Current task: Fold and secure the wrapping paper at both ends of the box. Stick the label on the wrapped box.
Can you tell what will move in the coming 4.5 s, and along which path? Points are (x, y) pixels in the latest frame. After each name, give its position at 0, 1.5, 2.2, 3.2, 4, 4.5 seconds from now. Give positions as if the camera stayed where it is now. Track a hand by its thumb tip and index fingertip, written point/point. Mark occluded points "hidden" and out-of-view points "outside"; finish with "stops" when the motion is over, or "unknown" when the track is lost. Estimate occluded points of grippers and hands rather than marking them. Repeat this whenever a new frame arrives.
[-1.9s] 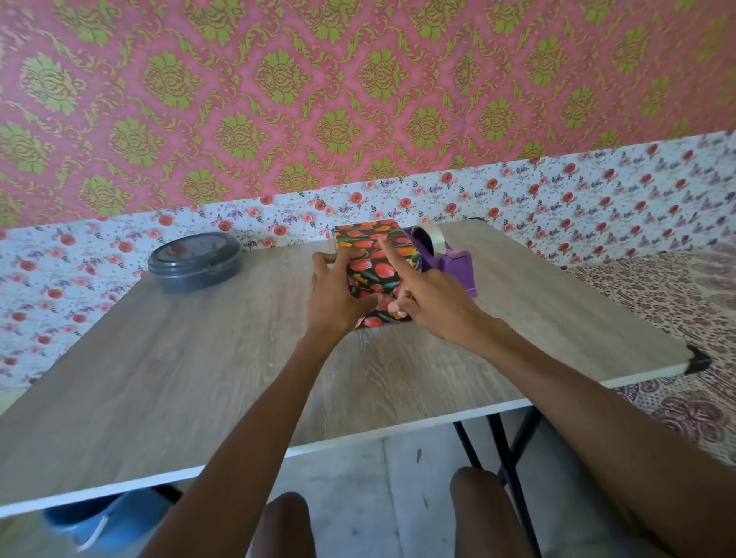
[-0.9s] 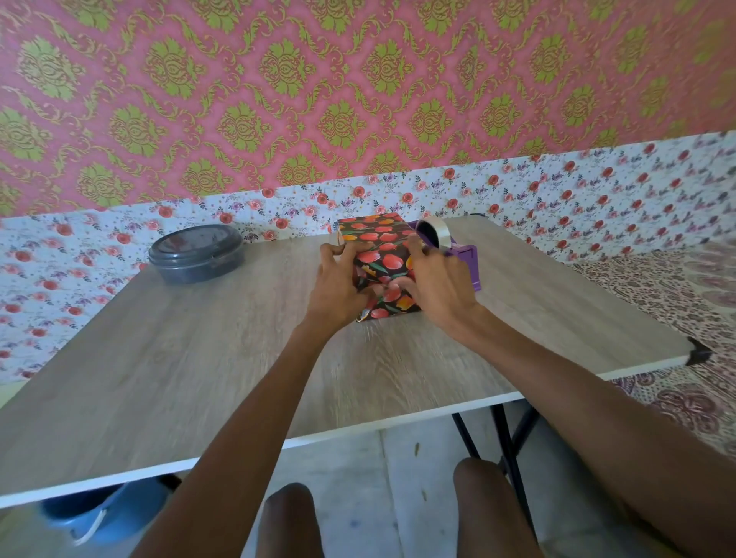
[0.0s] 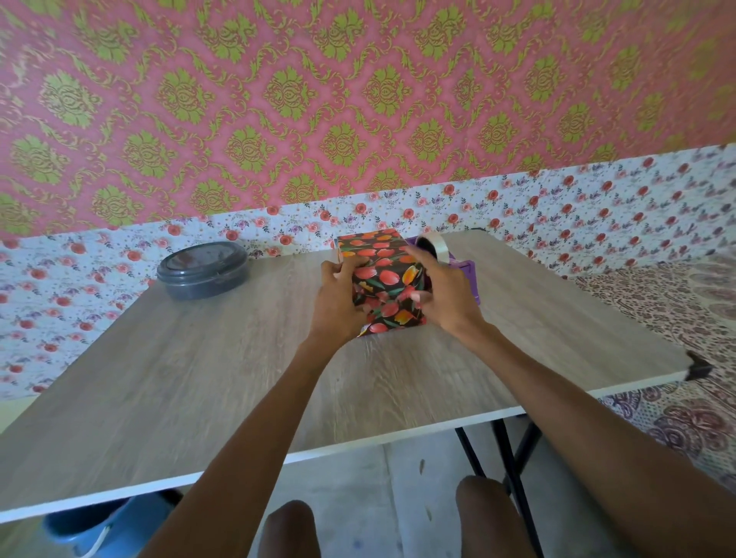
box wrapped in tulip paper: (384, 281) (334, 292) (358, 301) (355, 297) (367, 292) (368, 293)
purple tape dispenser: (452, 263) (452, 263) (452, 263) (503, 272) (511, 258) (513, 263)
left hand: (370, 305)/(360, 260) (296, 261)/(293, 274) (312, 262)/(316, 279) (417, 280)/(405, 251) (414, 275)/(408, 236) (346, 281)/(314, 267)
right hand: (413, 294)/(413, 243) (374, 232)/(397, 232) (399, 256)/(406, 278) (507, 288)/(538, 267) (508, 253)/(522, 238) (396, 285)/(396, 256)

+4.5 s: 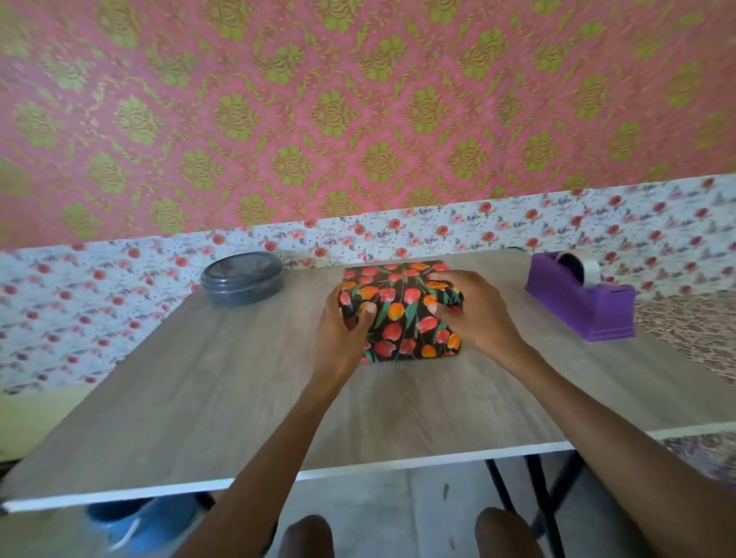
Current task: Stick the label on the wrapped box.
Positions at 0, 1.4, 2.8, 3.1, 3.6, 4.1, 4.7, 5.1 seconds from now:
box wrapped in tulip paper: (400, 312) (431, 303) stops
round translucent plastic container: (244, 288) (243, 315) (241, 407) (240, 407) (239, 398) (246, 418) (241, 427) (237, 432)
round grey lid: (241, 269) (238, 290) (240, 367) (241, 367) (240, 360) (247, 377) (241, 383) (229, 371)
left hand: (380, 299)/(348, 282) (226, 330)/(238, 306) (215, 343)/(222, 338) (212, 344)/(222, 338) (186, 336)/(181, 369) (238, 353)/(208, 337) (243, 358)/(240, 345) (197, 310)/(212, 334)
right hand: (429, 305)/(430, 276) (274, 293)/(288, 297) (253, 356)/(261, 347) (253, 358)/(259, 350) (257, 317)/(294, 317) (237, 371)/(289, 352) (240, 375)/(289, 354) (239, 327)/(252, 321)

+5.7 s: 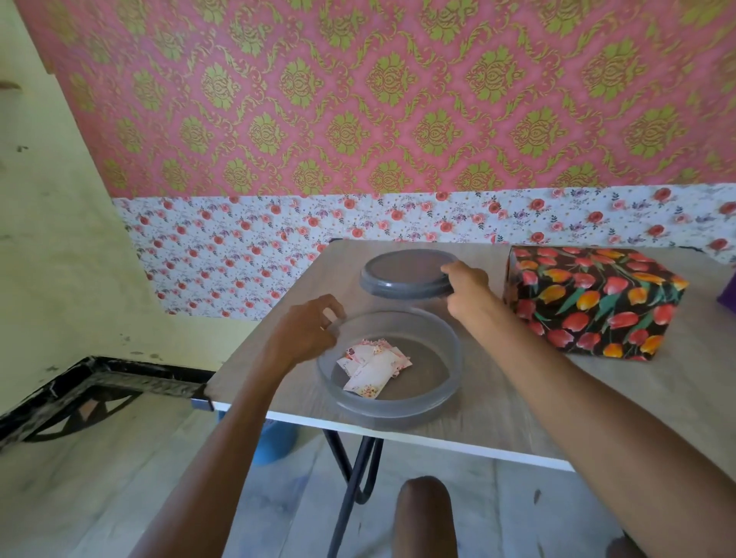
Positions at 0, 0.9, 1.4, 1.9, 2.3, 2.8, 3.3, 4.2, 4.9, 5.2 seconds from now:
round translucent plastic container: (390, 366) (368, 370) (366, 371) (372, 363) stops
round grey lid: (409, 273) (394, 294) stops
white floral gift label: (373, 374) (353, 376) (358, 375) (363, 332) (421, 328) (494, 316) (530, 320) (569, 276) (575, 274) (583, 266)
white label backing paper: hidden hidden hidden hidden hidden hidden hidden (507, 303) (471, 306) (455, 307)
left hand: (339, 339)/(345, 319) (312, 332)/(325, 311) (310, 333)/(325, 309) (331, 303)/(339, 298) (414, 293)/(418, 297) (478, 274)/(482, 284) (511, 276)/(519, 286) (455, 298)/(445, 308) (550, 250)/(531, 263) (556, 266)/(548, 250)
right hand: (439, 270)/(446, 273) (357, 354)/(368, 351) (351, 363)/(370, 347) (365, 324)/(380, 305) (418, 298)/(429, 289) (488, 279)/(494, 272) (522, 286)/(528, 277) (590, 256)/(594, 255) (564, 280)/(601, 256) (604, 251)/(619, 243)

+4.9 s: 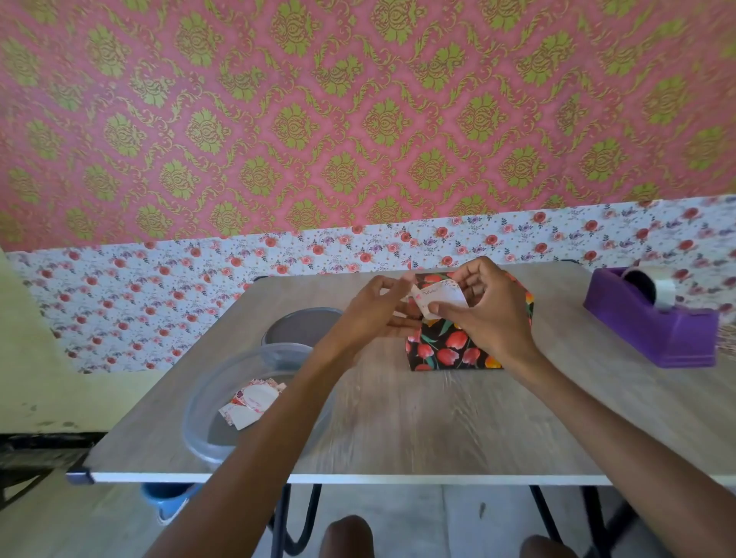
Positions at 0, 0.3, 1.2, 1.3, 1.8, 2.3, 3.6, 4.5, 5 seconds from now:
white floral gift label: (439, 299) (449, 290) (458, 275) (458, 276) (459, 283) stops
white label backing paper: (347, 342) (332, 347) stops
left hand: (415, 280)/(407, 291) (429, 292)/(423, 278) (430, 276)/(440, 266) (430, 276)/(439, 268) (431, 276)/(429, 282) (459, 299)/(445, 275) (457, 304)/(437, 290) (462, 319)/(444, 279) (458, 315)/(449, 293)
right hand: (430, 305)/(457, 282) (462, 277)/(473, 269) (478, 271)/(477, 263) (478, 272)/(477, 265) (478, 278)/(475, 279) (464, 321)/(467, 274) (469, 343)/(479, 302) (473, 339)/(474, 275) (475, 341)/(481, 280)

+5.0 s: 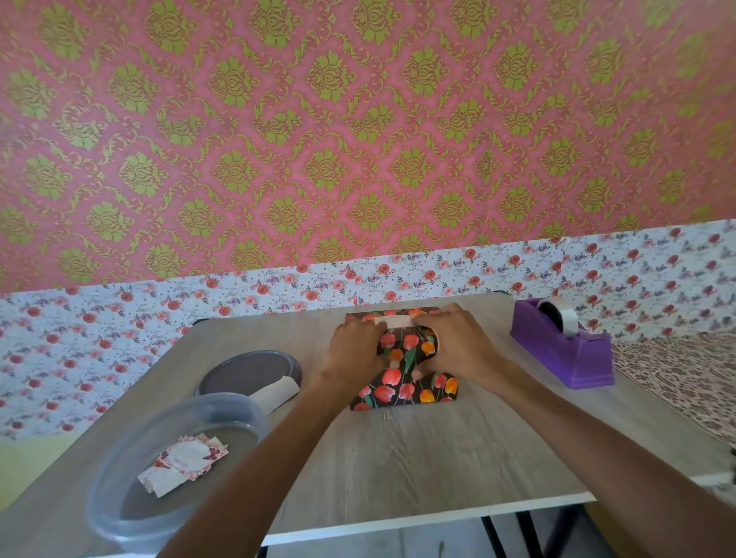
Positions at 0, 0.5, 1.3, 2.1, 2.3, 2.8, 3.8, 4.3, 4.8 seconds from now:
box wrapped in tulip paper: (403, 359) (393, 334) (372, 294) stops
round grey lid: (246, 377) (246, 377) (246, 377) (265, 370) (272, 370) (301, 364) (303, 330) (287, 339) (218, 397)
white floral gift label: (398, 321) (389, 299) (367, 269) stops
left hand: (392, 353)/(383, 331) (371, 335)/(351, 301) (353, 286)/(336, 269) (259, 381)/(262, 380) (263, 383)/(270, 383) (276, 360)/(281, 357) (265, 340)/(259, 345) (227, 321)/(230, 329) (184, 371)/(179, 380)
right hand: (408, 378)/(412, 318) (406, 348)/(434, 293) (382, 294)/(402, 283) (300, 378)/(278, 366) (311, 364)/(289, 360) (310, 360)/(342, 338) (324, 322)/(336, 305) (311, 331)/(315, 325) (255, 379)/(266, 377)

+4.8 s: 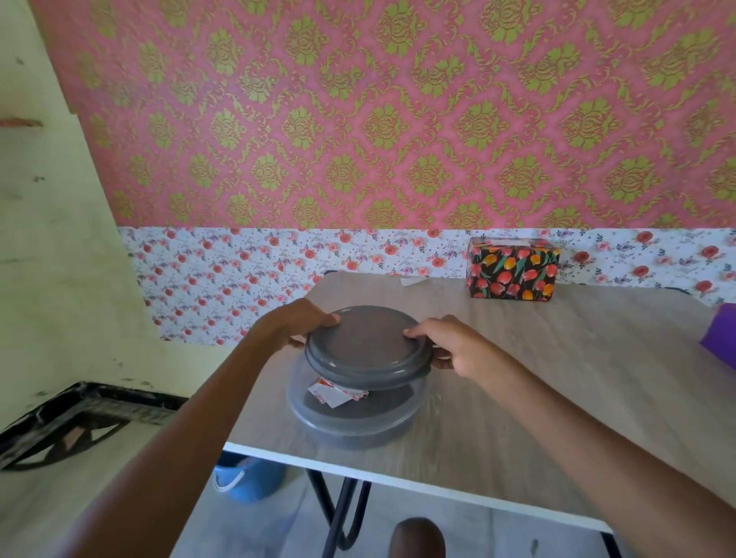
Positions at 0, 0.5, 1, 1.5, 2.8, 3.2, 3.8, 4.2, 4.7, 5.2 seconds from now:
round translucent plastic container: (357, 403) (358, 421) (364, 420) (368, 420) (361, 284) stops
round grey lid: (368, 344) (358, 367) (363, 368) (366, 370) (359, 268) stops
white label backing paper: (413, 280) (413, 280) (413, 280) (413, 280) (402, 274) (404, 275) (415, 280) (434, 286) (455, 235) (467, 161)
left hand: (341, 314)/(333, 322) (317, 340)/(313, 359) (309, 342)/(313, 351) (347, 351)/(313, 347) (337, 272)/(337, 277) (337, 268)/(335, 275) (366, 259)/(372, 253) (427, 285)/(426, 280) (447, 225)/(450, 230) (461, 178)/(461, 169)
right hand: (405, 335)/(412, 335) (404, 354)/(402, 357) (411, 351)/(406, 332) (414, 351)/(409, 335) (416, 282)/(408, 283) (424, 287)/(415, 284) (414, 281)/(414, 273) (438, 283)/(438, 276) (459, 238)/(455, 232) (472, 181)/(471, 177)

